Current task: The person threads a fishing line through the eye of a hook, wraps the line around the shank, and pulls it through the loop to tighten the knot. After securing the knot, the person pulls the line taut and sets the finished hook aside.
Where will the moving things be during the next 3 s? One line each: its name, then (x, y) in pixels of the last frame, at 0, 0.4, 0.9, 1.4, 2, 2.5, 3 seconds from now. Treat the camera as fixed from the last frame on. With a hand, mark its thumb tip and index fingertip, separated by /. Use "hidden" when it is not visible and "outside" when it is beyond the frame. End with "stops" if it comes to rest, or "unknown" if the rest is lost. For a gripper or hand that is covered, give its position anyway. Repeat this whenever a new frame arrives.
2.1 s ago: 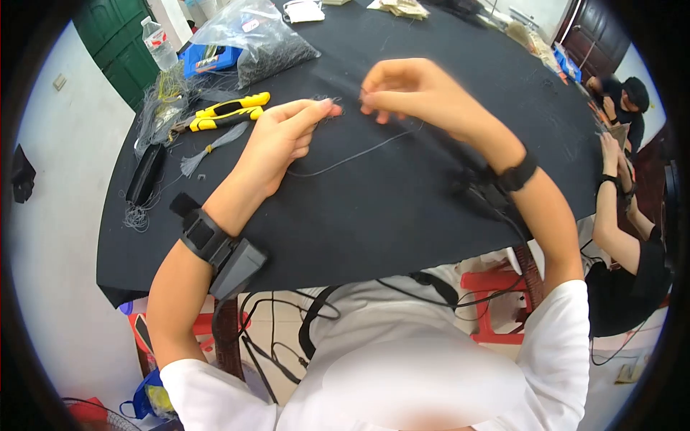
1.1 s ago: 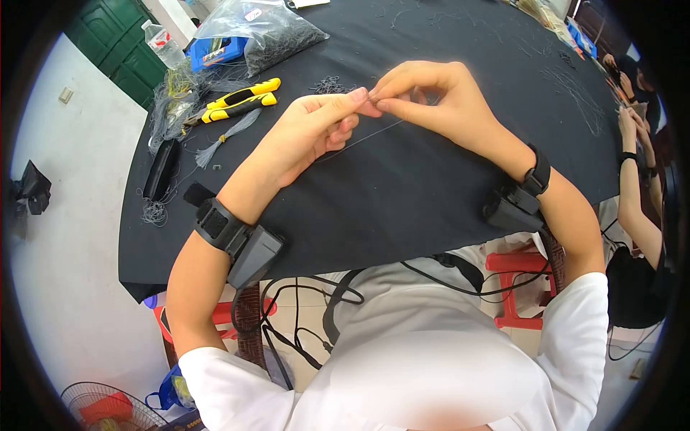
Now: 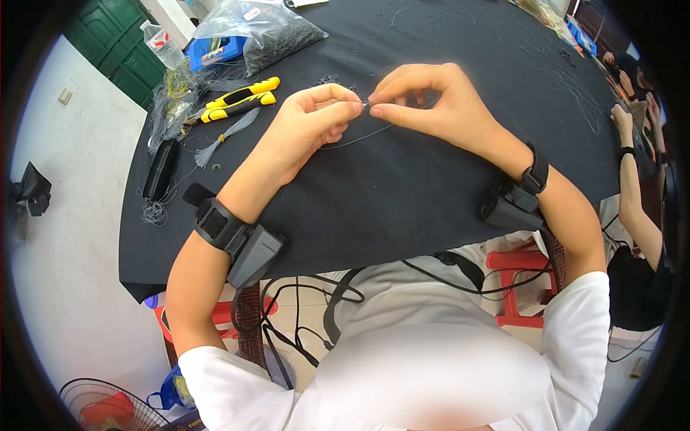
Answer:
small metal fishing hook: (365, 106) (367, 104) (369, 102) (370, 93) (374, 94) (366, 99) (368, 100)
left hand: (358, 107)/(361, 107) (357, 104)/(359, 105) (352, 85)/(359, 79) (354, 96)/(359, 93) (357, 93)/(362, 97) stops
right hand: (382, 112)/(380, 104) (386, 112)/(383, 104) (386, 109)/(386, 101) (386, 102)/(386, 94) (390, 98)/(384, 94) (385, 104)/(376, 96) (381, 107)/(377, 101)

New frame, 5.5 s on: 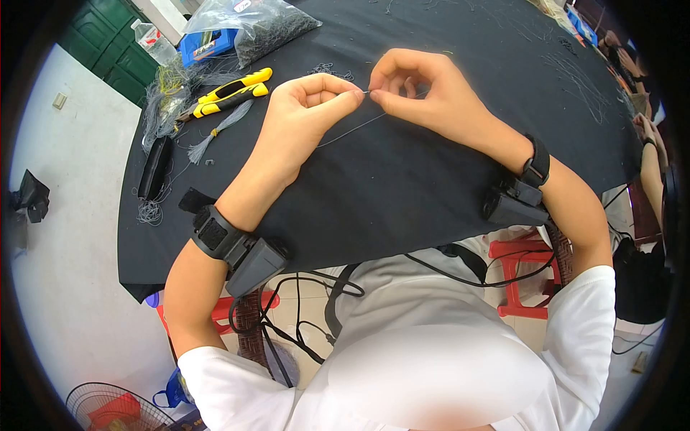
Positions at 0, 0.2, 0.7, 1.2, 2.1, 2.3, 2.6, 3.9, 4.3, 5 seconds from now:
thin grey fishing line: hidden (354, 129) (353, 130) (353, 130) (353, 128) (353, 128) (353, 129) (351, 132) (352, 132) (419, 96)
small metal fishing hook: (369, 92) (369, 91) (369, 92) (367, 94) (372, 96) (372, 95) (371, 95) (369, 95) (369, 96) (366, 61)
right hand: (380, 97)/(379, 94) (381, 97)/(378, 93) (380, 98)/(379, 95) (380, 99)/(378, 99) (387, 101)/(385, 99) (388, 100)/(386, 98) (385, 101)/(385, 98) (382, 100)/(380, 99) (381, 100)/(380, 99) (360, 115)/(331, 161)

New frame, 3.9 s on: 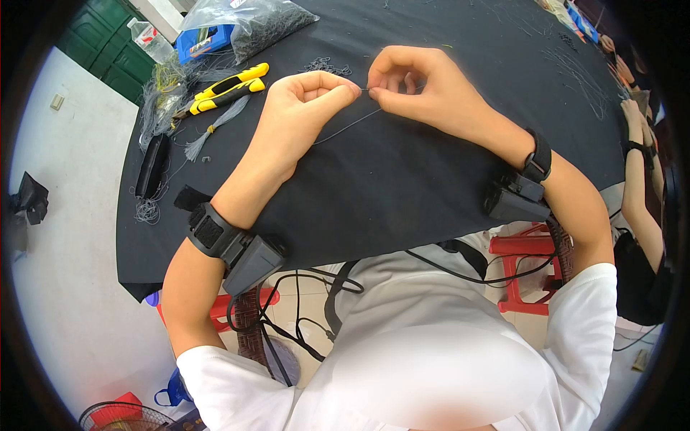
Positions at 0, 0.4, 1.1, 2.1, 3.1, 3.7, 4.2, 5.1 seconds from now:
thin grey fishing line: (349, 126) (349, 126) (418, 88) (399, 91) (394, 99) (387, 88) (386, 82) (378, 84)
small metal fishing hook: (367, 88) (367, 90) (363, 53) (373, 88) (375, 90) (374, 87) (374, 88) (367, 82)
left hand: (355, 87)/(359, 90) (355, 88)/(359, 92) (335, 43)/(356, 45) (358, 85)/(356, 78) (360, 81)/(358, 77) (354, 80)/(358, 72) (359, 80)/(361, 74) (351, 75)/(354, 62)
right hand: (380, 93)/(378, 92) (379, 94)/(378, 93) (358, 108)/(329, 156) (413, 28)/(442, 59) (380, 73)/(414, 94) (383, 68)/(391, 75) (385, 63)/(393, 67) (382, 72)/(382, 70)

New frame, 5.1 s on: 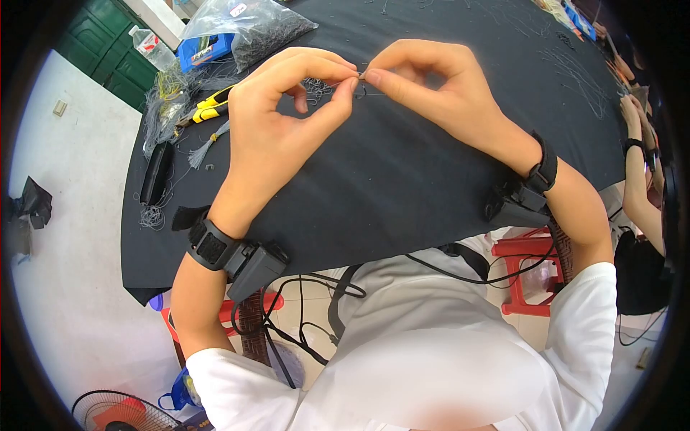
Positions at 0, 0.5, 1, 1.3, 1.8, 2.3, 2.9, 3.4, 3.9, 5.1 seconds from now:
thin grey fishing line: (373, 94) (369, 88) (373, 82) (373, 80) (371, 80) (366, 81) (373, 99) (371, 113) (346, 124) (356, 108)
small metal fishing hook: (362, 92) (363, 96) (360, 87) (361, 87) (359, 86) (359, 88) (358, 93) (353, 93) (359, 88) (350, 77)
left hand: (346, 86)/(349, 73) (350, 89)/(350, 80) (346, 84)/(350, 74) (344, 82)/(347, 72) (342, 81)/(345, 69) (343, 83)/(346, 71) (343, 91)/(344, 80) (343, 89)/(342, 81) (346, 84)/(345, 78) (336, 76)/(335, 68)
right hand: (376, 81)/(376, 80) (377, 80)/(372, 78) (380, 70)/(368, 68) (380, 71)/(368, 69) (380, 72)/(368, 72) (377, 77)/(368, 78) (375, 78)/(370, 82) (372, 84)/(368, 86) (368, 101)/(364, 107) (376, 88)/(377, 88)

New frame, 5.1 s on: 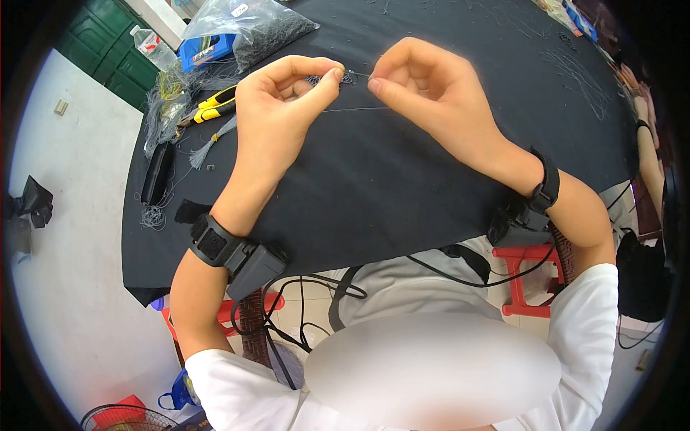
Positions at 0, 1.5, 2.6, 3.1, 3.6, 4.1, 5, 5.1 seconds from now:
thin grey fishing line: (358, 109) (353, 132) (396, 96) (367, 112) (349, 130) (388, 103) (354, 117) (349, 129)
small metal fishing hook: (353, 78) (366, 80) (385, 93) (371, 82) (369, 82) (389, 99) (371, 87) (369, 87)
left hand: (338, 76)/(337, 68) (345, 75)/(349, 73) (366, 85)/(366, 73) (347, 76)/(350, 66) (346, 73)/(351, 69) (368, 95)/(371, 86) (348, 80)/(354, 73) (347, 81)/(353, 74)
right hand: (378, 88)/(380, 88) (370, 112)/(381, 117) (383, 65)/(380, 64) (384, 77)/(379, 77) (372, 119)/(381, 114) (387, 77)/(382, 68) (377, 102)/(386, 102) (375, 119)/(389, 118)

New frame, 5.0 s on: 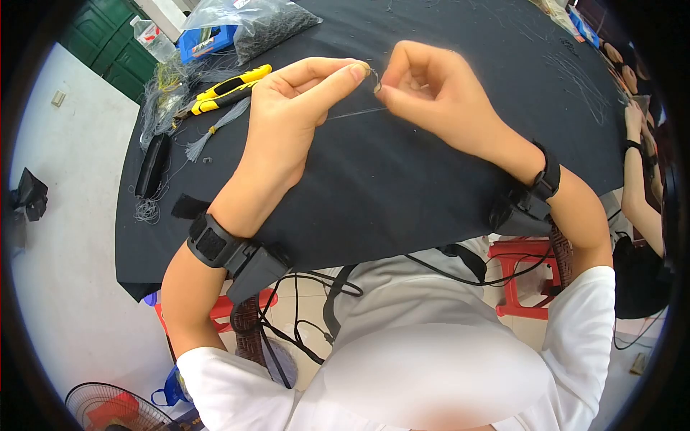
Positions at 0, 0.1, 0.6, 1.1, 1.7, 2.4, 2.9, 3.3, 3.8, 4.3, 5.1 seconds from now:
thin grey fishing line: (358, 112) (353, 124) (390, 93) (368, 106) (353, 123) (374, 106) (351, 122) (380, 84) (379, 100) (354, 120) (403, 89)
small metal fishing hook: (377, 82) (374, 82) (392, 97) (382, 87) (367, 84) (391, 96) (368, 82) (387, 98) (390, 93) (370, 81) (402, 103)
left hand: (354, 73)/(360, 68) (352, 74)/(358, 68) (375, 90)/(373, 81) (360, 76)/(367, 73) (355, 76)/(360, 77) (372, 87)/(376, 80) (351, 75)/(356, 74) (373, 90)/(374, 84) (374, 84)/(377, 74) (354, 73)/(357, 66) (385, 94)/(385, 81)
right hand: (382, 97)/(391, 98) (380, 115)/(394, 114) (391, 73)/(389, 65) (383, 80)/(384, 81) (379, 108)/(385, 105) (386, 77)/(385, 74) (376, 110)/(382, 110) (386, 74)/(385, 67) (383, 71)/(382, 72) (372, 104)/(379, 107) (392, 60)/(388, 55)

